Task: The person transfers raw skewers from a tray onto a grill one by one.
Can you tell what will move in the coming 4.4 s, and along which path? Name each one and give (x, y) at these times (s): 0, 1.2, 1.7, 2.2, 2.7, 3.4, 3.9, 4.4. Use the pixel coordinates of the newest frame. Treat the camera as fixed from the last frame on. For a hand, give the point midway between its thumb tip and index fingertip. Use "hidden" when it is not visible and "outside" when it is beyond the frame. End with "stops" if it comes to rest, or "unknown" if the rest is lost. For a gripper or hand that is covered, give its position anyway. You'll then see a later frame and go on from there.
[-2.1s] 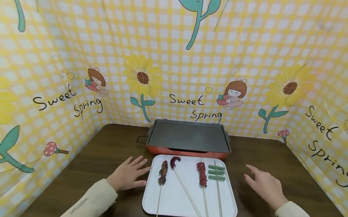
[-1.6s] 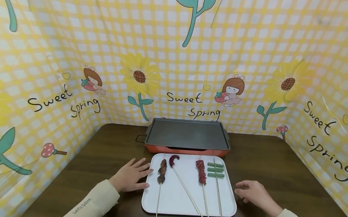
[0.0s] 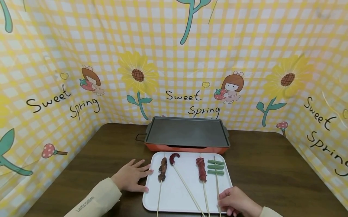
green bean skewer: (216, 172) (215, 169) (215, 161) (219, 146) (217, 133) (213, 128) stops
right hand: (211, 202) (216, 202) (216, 193) (216, 172) (211, 153) (205, 146) stops

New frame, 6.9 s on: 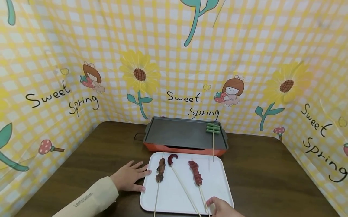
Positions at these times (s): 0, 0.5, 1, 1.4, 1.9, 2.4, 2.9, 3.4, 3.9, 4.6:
red meat skewer: hidden hidden (193, 171) (194, 162) (192, 146) (197, 138) (198, 129) (198, 128) (198, 130) (198, 132)

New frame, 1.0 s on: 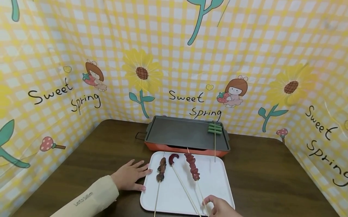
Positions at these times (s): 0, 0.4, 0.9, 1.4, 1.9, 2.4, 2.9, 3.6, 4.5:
red meat skewer: (194, 171) (195, 163) (194, 146) (199, 138) (200, 129) (200, 128) (200, 130) stops
right hand: (199, 211) (198, 203) (193, 180) (193, 166) (192, 154) (190, 151) (190, 151) (190, 153) (190, 165)

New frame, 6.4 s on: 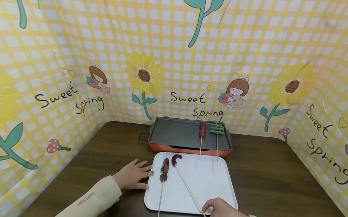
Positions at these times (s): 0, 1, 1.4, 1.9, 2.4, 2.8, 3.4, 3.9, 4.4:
curled octopus tentacle skewer: (175, 166) (173, 162) (172, 157) (170, 158) (169, 148) (176, 134) (183, 127) (182, 125) (183, 122)
right hand: (201, 216) (199, 216) (199, 210) (201, 209) (198, 198) (193, 182) (191, 170) (187, 164) (184, 159)

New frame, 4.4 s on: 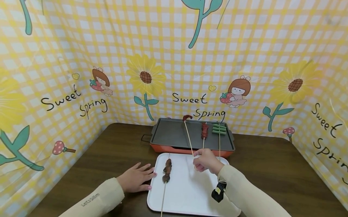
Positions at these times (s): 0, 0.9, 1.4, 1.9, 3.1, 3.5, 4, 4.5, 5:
right hand: (187, 159) (186, 159) (186, 161) (187, 160) (166, 207) (156, 206) (156, 202) (159, 204) (163, 207)

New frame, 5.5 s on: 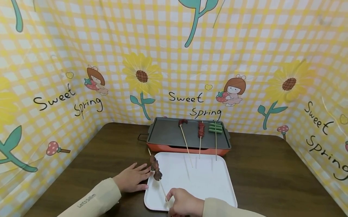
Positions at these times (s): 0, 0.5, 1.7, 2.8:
brown meat skewer: (157, 171) (161, 164) (165, 137) hidden
right hand: (163, 207) (164, 197) (166, 169) unknown

